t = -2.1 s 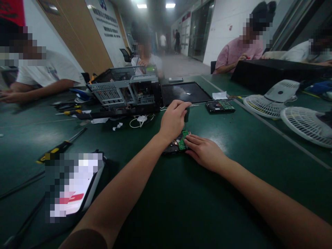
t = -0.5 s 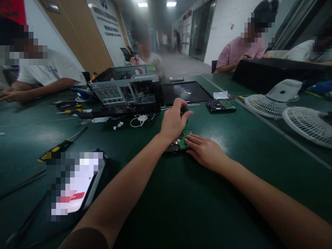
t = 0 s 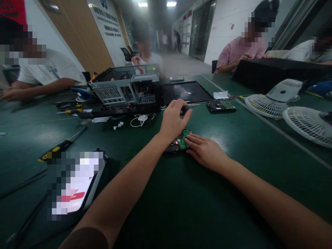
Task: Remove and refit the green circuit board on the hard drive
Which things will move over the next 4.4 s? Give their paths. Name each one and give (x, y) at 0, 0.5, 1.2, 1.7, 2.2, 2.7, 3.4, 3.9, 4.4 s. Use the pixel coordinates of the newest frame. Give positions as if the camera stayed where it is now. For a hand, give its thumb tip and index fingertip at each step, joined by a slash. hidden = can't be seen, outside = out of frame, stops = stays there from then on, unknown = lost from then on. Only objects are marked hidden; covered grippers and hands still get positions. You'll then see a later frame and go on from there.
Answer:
dark green-handled screwdriver: (185, 114) (185, 117) (184, 112) (184, 111) (182, 110) (182, 110) (186, 113) (188, 119) (189, 119)
left hand: (189, 110)/(188, 108) (185, 108)/(189, 106) (189, 113)/(188, 105) (189, 112)/(187, 102) (188, 111)/(189, 101) (188, 112)/(190, 102) (191, 115)/(195, 105) (193, 121)/(197, 113) (194, 121)/(197, 113)
right hand: (189, 150)/(184, 141) (189, 150)/(184, 141) (188, 151)/(185, 140) (188, 149)/(187, 139) (229, 124)/(232, 122) (231, 125)/(232, 123) (226, 127)/(227, 129) (194, 139)/(192, 140) (192, 139)/(191, 140)

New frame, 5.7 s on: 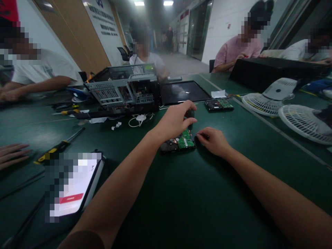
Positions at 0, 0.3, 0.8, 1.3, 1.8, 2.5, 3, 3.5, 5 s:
left hand: (195, 120)/(197, 111) (195, 120)/(197, 111) (195, 120)/(198, 111) (195, 120)/(197, 111) (194, 119)/(197, 111) (194, 119)/(199, 111) (194, 116)/(200, 110) (193, 116)/(201, 111) (202, 118)/(195, 112)
right hand: (199, 136)/(197, 137) (198, 136)/(196, 137) (198, 137)/(197, 137) (198, 137)/(196, 137) (198, 137)/(196, 137) (196, 137)/(194, 135) (184, 158)/(183, 142) (184, 158)/(184, 139) (183, 157)/(183, 139)

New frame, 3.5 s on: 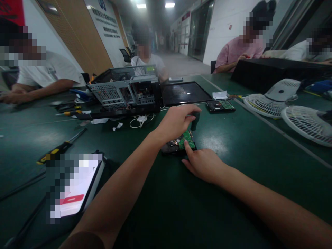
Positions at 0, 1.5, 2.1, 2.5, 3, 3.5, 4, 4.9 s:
left hand: (194, 117)/(202, 113) (203, 120)/(196, 113) (197, 116)/(200, 111) (198, 116)/(199, 111) (202, 119)/(198, 113) (201, 119)/(196, 113) stops

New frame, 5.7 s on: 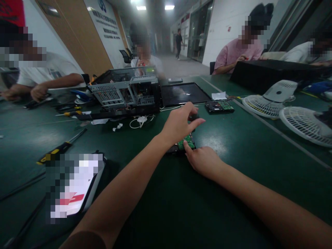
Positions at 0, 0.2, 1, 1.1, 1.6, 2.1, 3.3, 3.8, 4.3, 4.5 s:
left hand: (204, 121)/(197, 114) (206, 122)/(197, 115) (192, 114)/(198, 111) (192, 114)/(199, 111) (202, 120)/(196, 114) (198, 118)/(195, 114) (196, 116)/(199, 113) (198, 117)/(198, 114) (201, 117)/(198, 115) (203, 119)/(195, 114)

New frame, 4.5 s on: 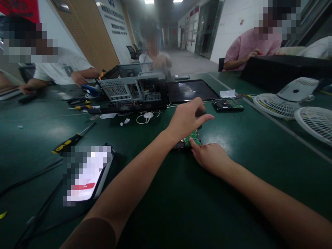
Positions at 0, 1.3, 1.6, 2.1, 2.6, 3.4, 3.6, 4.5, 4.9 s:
dark green-handled screwdriver: (200, 118) (203, 122) (201, 120) (201, 120) (201, 117) (205, 121) (208, 123) (208, 129) (211, 128)
hard drive with green circuit board: (185, 140) (185, 140) (185, 140) (185, 140) (185, 140) (185, 140) (187, 141) (187, 148) (187, 147)
left hand: (212, 116)/(204, 112) (205, 113)/(211, 112) (208, 115)/(208, 112) (209, 115)/(205, 113) (203, 114)/(208, 107) (200, 115)/(205, 107) (193, 147)/(194, 132) (186, 165)/(189, 148) (186, 164)/(188, 148)
right hand: (195, 150)/(191, 138) (193, 151)/(190, 139) (193, 151)/(190, 139) (193, 151)/(191, 140) (200, 138)/(201, 136) (204, 128)/(208, 109) (207, 129)/(216, 104) (209, 134)/(210, 115) (211, 131)/(213, 115)

